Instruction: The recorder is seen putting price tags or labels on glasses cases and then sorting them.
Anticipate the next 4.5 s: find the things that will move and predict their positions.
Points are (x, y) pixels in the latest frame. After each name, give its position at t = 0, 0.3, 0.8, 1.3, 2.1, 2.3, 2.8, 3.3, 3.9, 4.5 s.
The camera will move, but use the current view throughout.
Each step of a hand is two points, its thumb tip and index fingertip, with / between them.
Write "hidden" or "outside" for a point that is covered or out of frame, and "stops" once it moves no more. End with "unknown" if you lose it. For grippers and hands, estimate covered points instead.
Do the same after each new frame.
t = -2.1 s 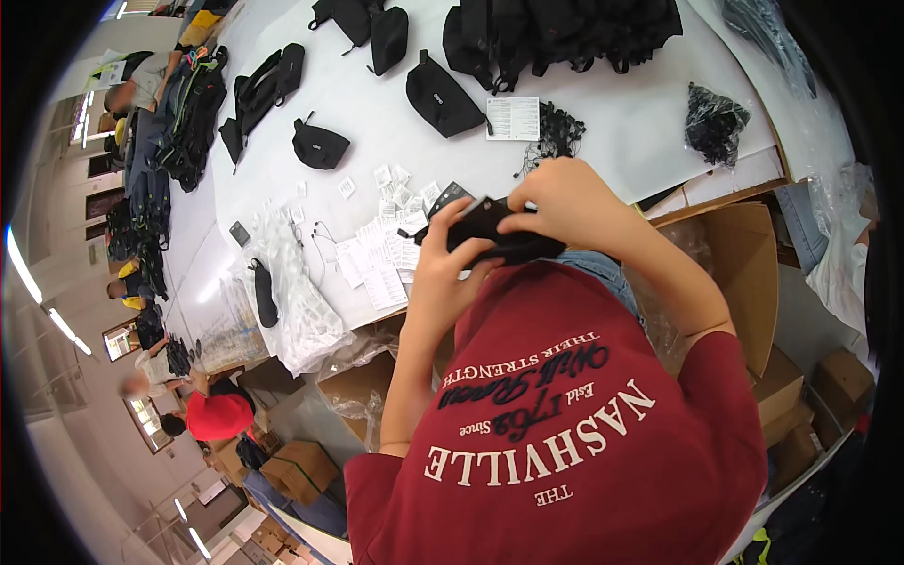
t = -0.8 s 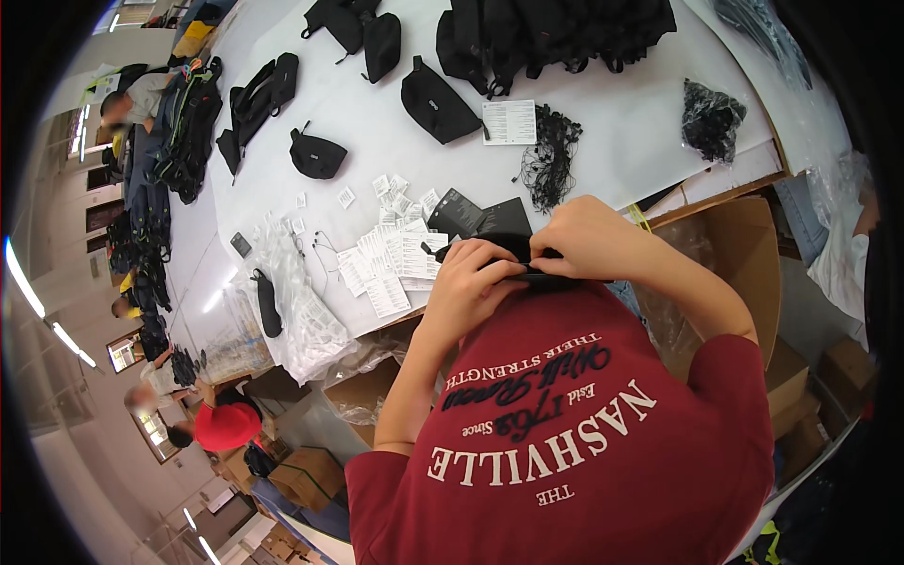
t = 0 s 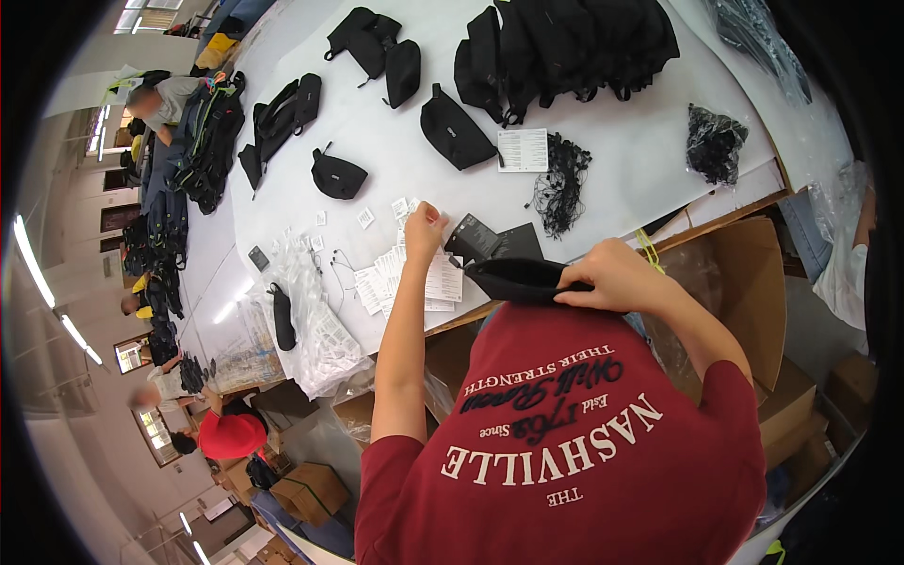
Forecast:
black zippered glasses case: (525, 280) (522, 224) (471, 230) (471, 226) (505, 249) (468, 224) (458, 214) (488, 237) (551, 23) (536, 30)
small white sachet: (421, 209) (495, 199) hidden hidden hidden hidden hidden hidden hidden hidden
left hand: (448, 221)/(435, 216) (483, 205)/(475, 196) (467, 238)/(471, 213) (466, 219)/(454, 205) (496, 230)/(505, 219) (449, 200)/(480, 212) (420, 205)/(449, 195) (445, 267)/(406, 224) (644, 558)/(720, 498) (292, 323)/(297, 300)
right hand: (564, 304)/(569, 295) (557, 250)/(577, 247) (515, 255)/(522, 247) (538, 246)/(544, 240) (529, 186)/(529, 176) (505, 257)/(508, 251) (520, 261)/(506, 214) (544, 230)/(522, 190) (566, 41)/(581, 20) (533, 209)/(533, 204)

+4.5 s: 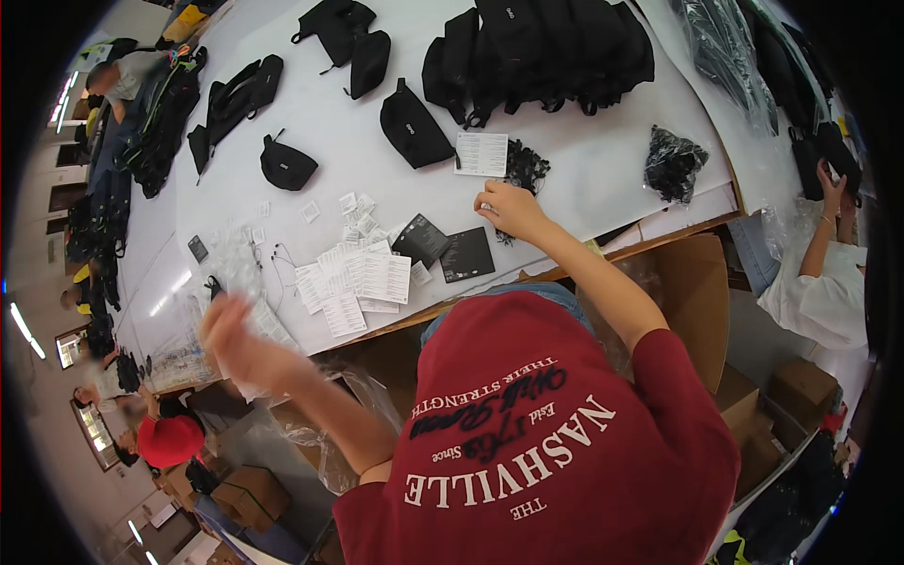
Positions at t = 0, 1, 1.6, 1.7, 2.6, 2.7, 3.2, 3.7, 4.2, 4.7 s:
black zippered glasses case: (415, 127) (415, 127) (415, 127) (415, 127) (415, 127) (415, 127) (415, 127) (409, 116) (430, 211) (434, 229)
black and white hang tag: (381, 277) (383, 279) (429, 272) (440, 274) (463, 310) (463, 311) (460, 238) (495, 230) (510, 278) (472, 270)
black tag string: hidden (581, 177) (507, 231) (490, 246) (471, 275) (471, 274) (470, 216) (508, 228) (515, 262) (456, 268)
left hand: (233, 335)/(238, 309) (373, 275)/(365, 275) (449, 272)/(435, 255) (458, 271)/(444, 252) (458, 276)/(465, 276) (460, 278)/(466, 276) (459, 197)/(461, 202) (405, 139)/(396, 133) (445, 264)/(461, 252) (453, 274)/(447, 273)
right hand: (482, 215)/(482, 209) (605, 182)/(611, 174) (513, 227)/(514, 224) (497, 251)/(497, 246) (478, 282)/(480, 273) (479, 282)/(481, 273) (481, 226)/(484, 234) (506, 234)/(512, 242) (520, 268)/(524, 267) (473, 268)/(475, 265)

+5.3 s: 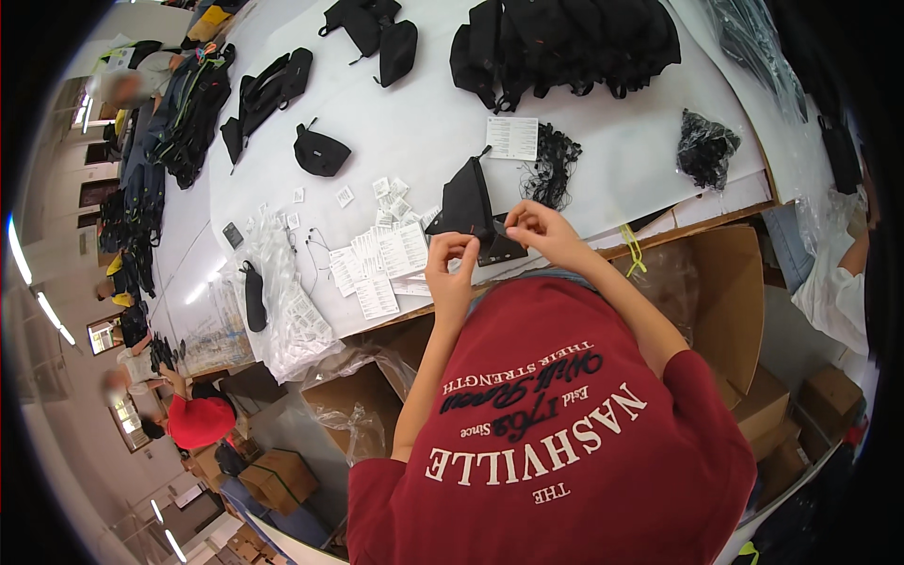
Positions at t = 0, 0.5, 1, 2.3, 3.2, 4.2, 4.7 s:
black zippered glasses case: (466, 203) (468, 207) (469, 209) (488, 223) (498, 232) (509, 252) (512, 243)
black and white hang tag: (511, 239) (515, 224) (515, 226) (532, 259) (585, 197) (578, 143) (505, 223)
black tag string: (489, 232) (505, 243) (503, 249) hidden hidden hidden hidden
left hand: (475, 243)/(471, 241) (499, 255)/(498, 254) (501, 257)/(498, 260) (477, 239)/(476, 224) (477, 244)/(467, 234) (498, 279)/(489, 265) (501, 261)/(494, 248)
right hand: (509, 238)/(509, 232) (518, 228)/(516, 221) (507, 242)/(515, 246) (570, 259)/(571, 234) (602, 192)/(591, 182) (582, 153)/(583, 162) (536, 234)/(543, 225)

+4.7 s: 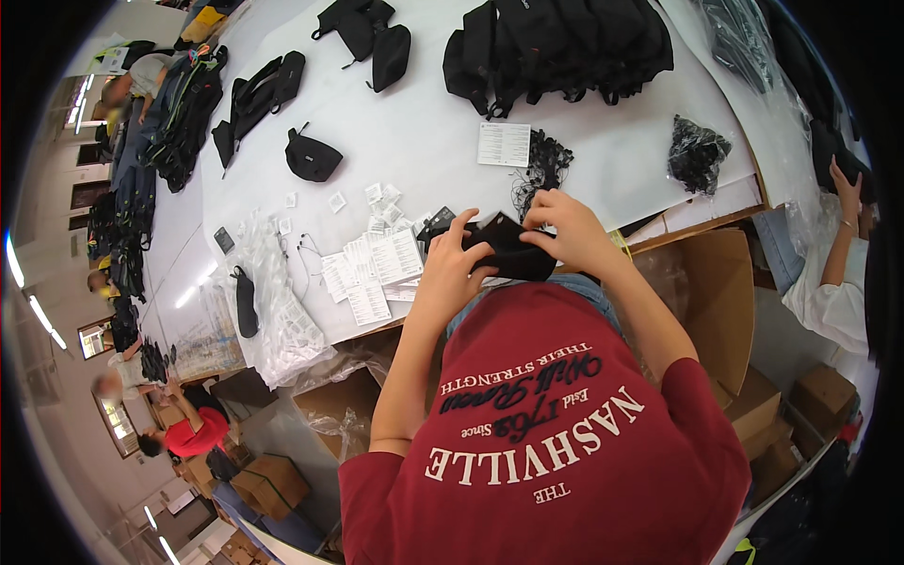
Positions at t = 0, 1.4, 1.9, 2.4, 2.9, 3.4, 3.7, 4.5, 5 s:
black zippered glasses case: (504, 250) (489, 208) (449, 227) (451, 229) (490, 241) (445, 212) (466, 209) (503, 234) (557, 11)
left hand: (493, 268)/(486, 255) (478, 216)/(447, 182) (410, 231)/(435, 209) (424, 231)/(424, 205) (487, 225)/(487, 208) (425, 198)/(439, 192) (423, 204)/(445, 195) (427, 289)/(430, 252) (391, 270)/(349, 260)
right hand: (528, 241)/(534, 232) (526, 231)/(519, 199) (521, 251)/(511, 240) (528, 231)/(514, 205) (517, 166)/(521, 160) (510, 280)/(512, 275) (511, 270)/(485, 236) (515, 196)/(512, 186) (594, 34)/(607, 18)

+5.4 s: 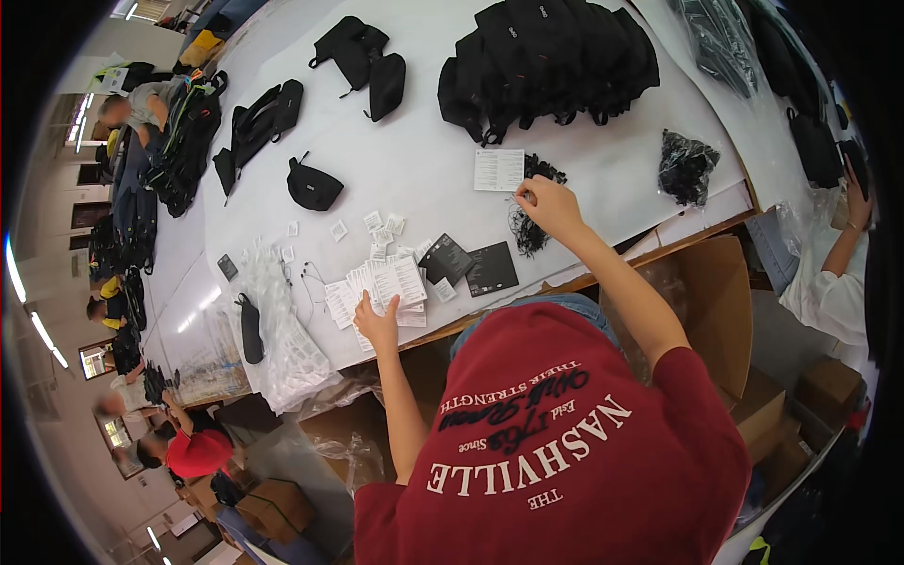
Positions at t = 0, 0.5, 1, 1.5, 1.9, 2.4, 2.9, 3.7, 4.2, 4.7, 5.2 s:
black zippered glasses case: (314, 186) (314, 186) (314, 186) (314, 186) (314, 186) (314, 186) (314, 186) (340, 184) (330, 207) (357, 262) (313, 298)
black and white hang tag: (398, 281) (399, 283) (389, 284) (448, 279) (462, 301) (470, 325) (408, 302) (416, 254) (387, 267) (386, 289) (417, 288)
black tag string: hidden (521, 194) (541, 193) (482, 263) (479, 271) (474, 291) (410, 285) (416, 254) (392, 273) (382, 251) (399, 252)
left hand: (399, 297)/(362, 291) (405, 287)/(372, 284) (383, 284)/(373, 286) (474, 281)/(451, 263) (469, 292)/(464, 291) (433, 297)/(471, 295) (389, 275)/(398, 277) (331, 153)/(325, 153) (330, 198)/(322, 191) (364, 261)/(366, 249) (358, 304)/(339, 275)
right hand: (520, 203)/(524, 200) (518, 202)/(524, 202) (543, 182)/(544, 187) (489, 263)/(492, 263) (485, 277)/(490, 268) (481, 291)/(485, 287) (423, 290)/(431, 295) (421, 251)/(422, 259) (393, 268)/(396, 272) (387, 276)/(392, 269) (411, 263)/(411, 261)

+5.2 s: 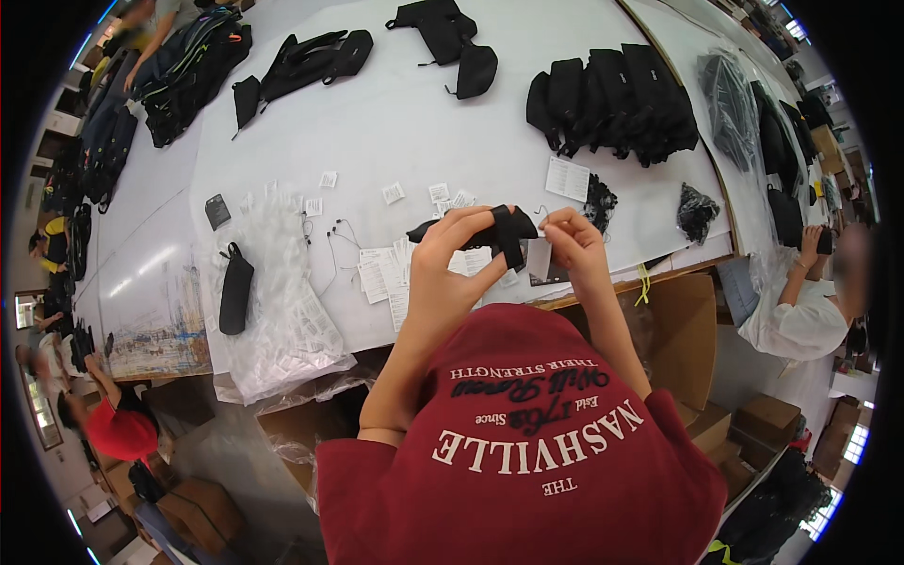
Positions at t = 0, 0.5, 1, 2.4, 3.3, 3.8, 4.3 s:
black zippered glasses case: (487, 232) (511, 284) (512, 286) (556, 281) (489, 283) (485, 295) (491, 293)
black and white hang tag: (541, 257) (562, 278) (562, 278) (562, 278) (562, 278) (565, 227) (573, 230)
left hand: (507, 255)/(502, 219) (505, 261)/(498, 225) (492, 268)/(485, 266) (519, 317)/(518, 298) (488, 313)/(467, 288) (459, 298)/(453, 298) (455, 290)/(460, 279)
right hand: (545, 231)/(540, 230) (537, 259)/(520, 211) (524, 263)/(516, 240) (584, 281)/(594, 247) (511, 293)/(498, 274) (552, 231)/(558, 221) (556, 222)/(561, 223)

